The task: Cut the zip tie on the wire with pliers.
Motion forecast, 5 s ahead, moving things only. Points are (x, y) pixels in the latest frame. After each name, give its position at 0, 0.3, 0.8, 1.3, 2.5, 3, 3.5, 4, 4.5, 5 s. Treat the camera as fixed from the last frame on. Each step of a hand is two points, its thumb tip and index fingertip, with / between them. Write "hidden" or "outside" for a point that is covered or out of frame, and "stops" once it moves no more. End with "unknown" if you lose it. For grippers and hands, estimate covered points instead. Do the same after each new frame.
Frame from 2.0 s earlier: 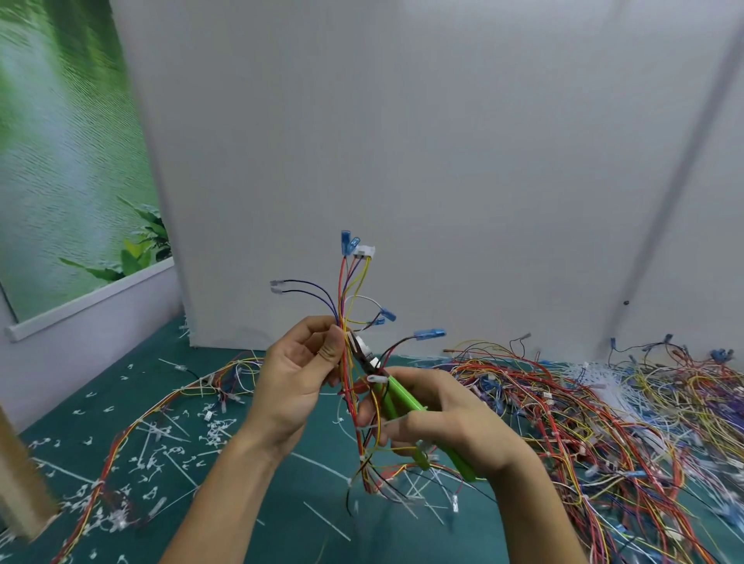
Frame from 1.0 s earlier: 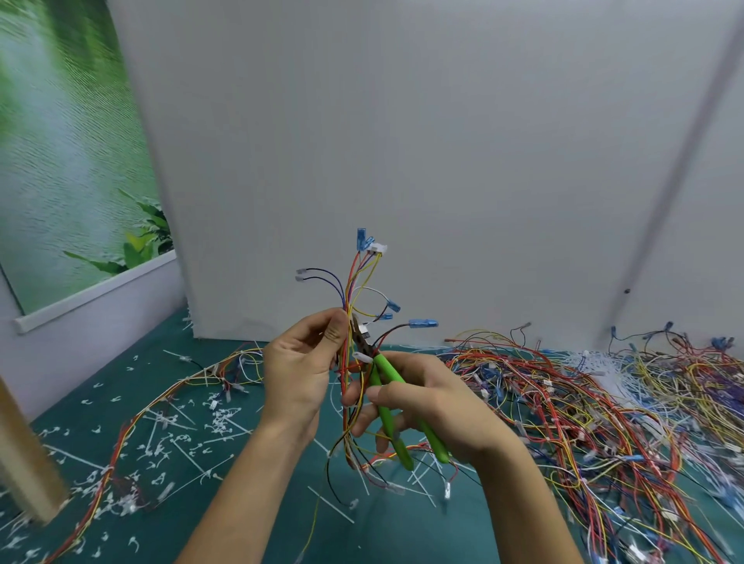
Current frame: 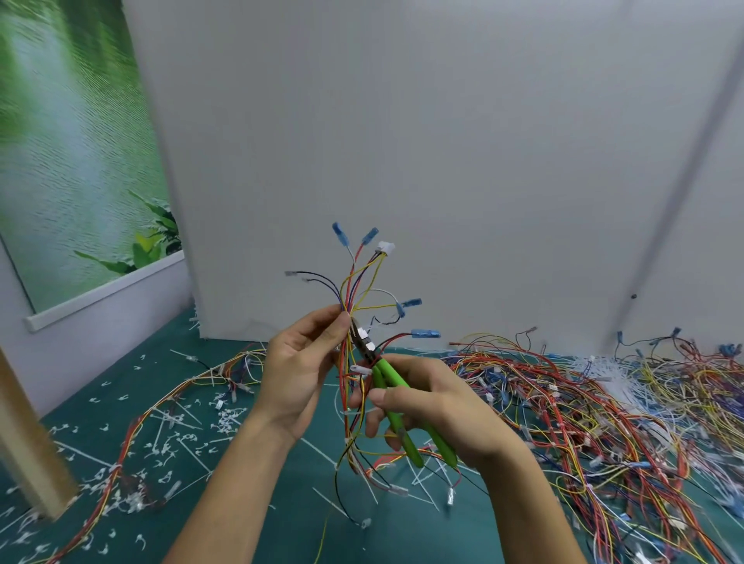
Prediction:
green-handled cutting pliers: (393, 386) (392, 384) (391, 386) (390, 386) (385, 391) (384, 391) (383, 391) (384, 388) (386, 384) (375, 386)
right hand: (369, 396)/(355, 385) (367, 385)/(354, 379) (369, 386)/(357, 390) (367, 387)/(363, 391) (363, 391)/(359, 395) (364, 392)/(361, 401) (364, 398)/(364, 399) (363, 391)/(363, 393) (364, 385)/(362, 388) (347, 383)/(343, 366)

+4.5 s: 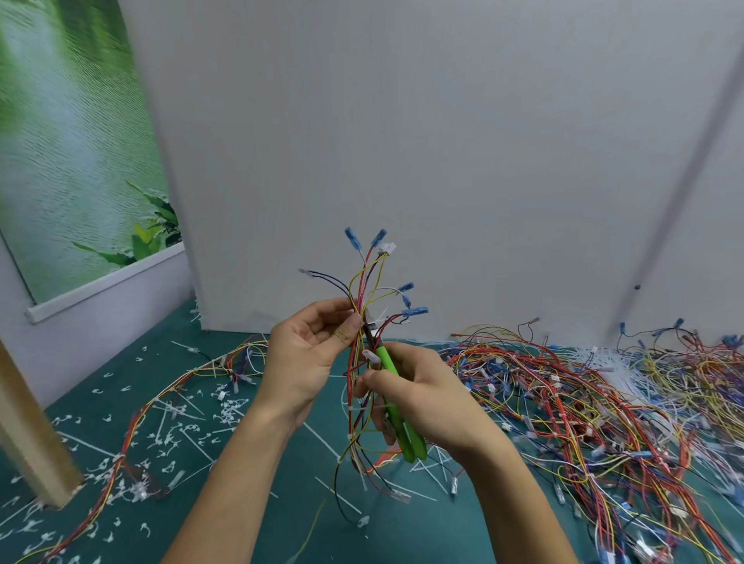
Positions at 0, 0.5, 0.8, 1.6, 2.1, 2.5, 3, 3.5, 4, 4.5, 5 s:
left hand: (359, 320)/(356, 300) (349, 318)/(346, 297) (343, 310)/(341, 292) (350, 308)/(341, 285) (356, 311)/(347, 294) (359, 315)/(353, 296) (359, 316)/(353, 297) (360, 318)/(356, 300) (361, 316)/(356, 297) (362, 321)/(360, 300) (365, 323)/(364, 304)
right hand: (366, 375)/(364, 378) (349, 373)/(346, 356) (353, 368)/(352, 371) (349, 363)/(352, 373) (356, 368)/(357, 375) (356, 374)/(361, 384) (358, 377)/(360, 387) (359, 377)/(359, 382) (364, 376)/(366, 383) stops

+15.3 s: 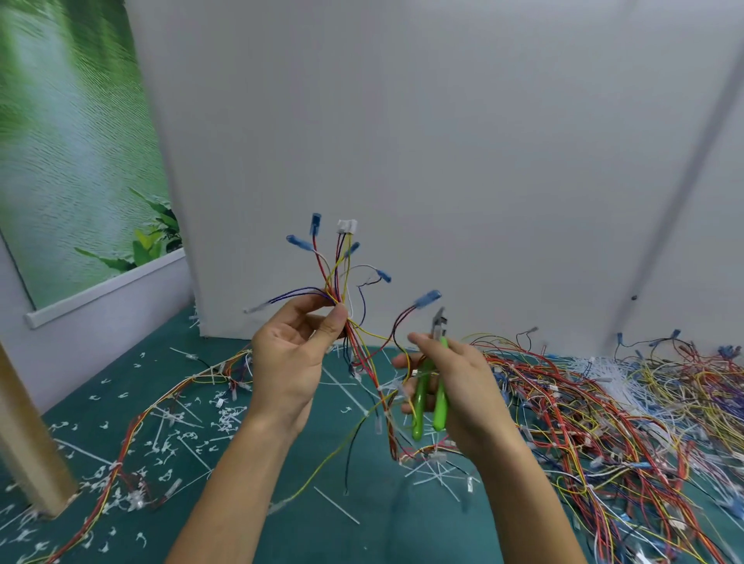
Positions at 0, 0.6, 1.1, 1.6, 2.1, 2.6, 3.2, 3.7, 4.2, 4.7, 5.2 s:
green-handled cutting pliers: (434, 378) (432, 382) (424, 421) (460, 449) (416, 482) (421, 480) (433, 468) (441, 466) (498, 444) (430, 492) (400, 502)
multicolored wire harness with connectors: (358, 351) (374, 387) (388, 434) (402, 472) (395, 485) (400, 490) (404, 477) (403, 469) (407, 460) (382, 430) (383, 429)
left hand: (341, 312)/(337, 299) (361, 342)/(358, 321) (360, 424)/(369, 433) (387, 457)/(378, 467) (396, 455)/(385, 469) (399, 464)/(395, 479) (397, 453)/(397, 462) (398, 468)/(388, 477) (392, 462)/(391, 467) (365, 437)/(366, 442) (364, 436)/(364, 442)
right hand: (413, 338)/(405, 342) (407, 344)/(376, 353) (397, 385)/(381, 390) (434, 426)/(441, 419) (405, 495)/(399, 468) (406, 485)/(408, 470) (404, 468)/(410, 456) (413, 464)/(422, 464) (472, 415)/(473, 418) (400, 492)/(387, 461) (371, 508)/(375, 502)

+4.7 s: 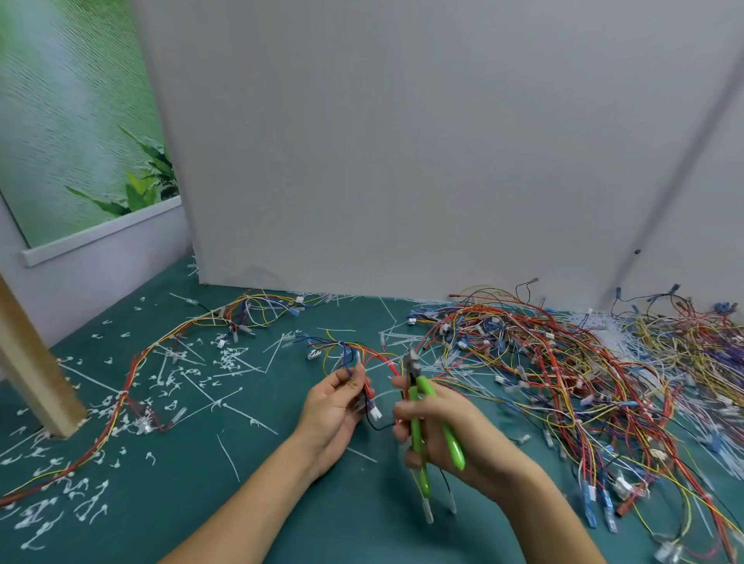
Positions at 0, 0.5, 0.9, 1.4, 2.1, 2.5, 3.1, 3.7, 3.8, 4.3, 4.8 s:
green-handled cutting pliers: (427, 416) (397, 427) (401, 426) (396, 429) (402, 435) (398, 436) (401, 437) (407, 436) (407, 438) stops
multicolored wire harness with connectors: (381, 366) (382, 365) (386, 364) (384, 365) (388, 365) (389, 367) (391, 369) stops
left hand: (364, 372)/(365, 377) (363, 371)/(363, 377) (364, 372)/(359, 378) (367, 372)/(363, 377) (379, 377)/(376, 384) (379, 378)/(376, 388) (380, 382)/(378, 392) (383, 388)/(385, 393) stops
right hand: (398, 415)/(385, 391) (369, 431)/(373, 427) (375, 417)/(371, 420) (373, 418)/(367, 426) (379, 416)/(373, 423) (377, 423)/(369, 422) (379, 424)/(370, 421) (378, 418)/(380, 424) (382, 420)/(378, 422) (379, 415)/(382, 427) (377, 416)/(382, 428)

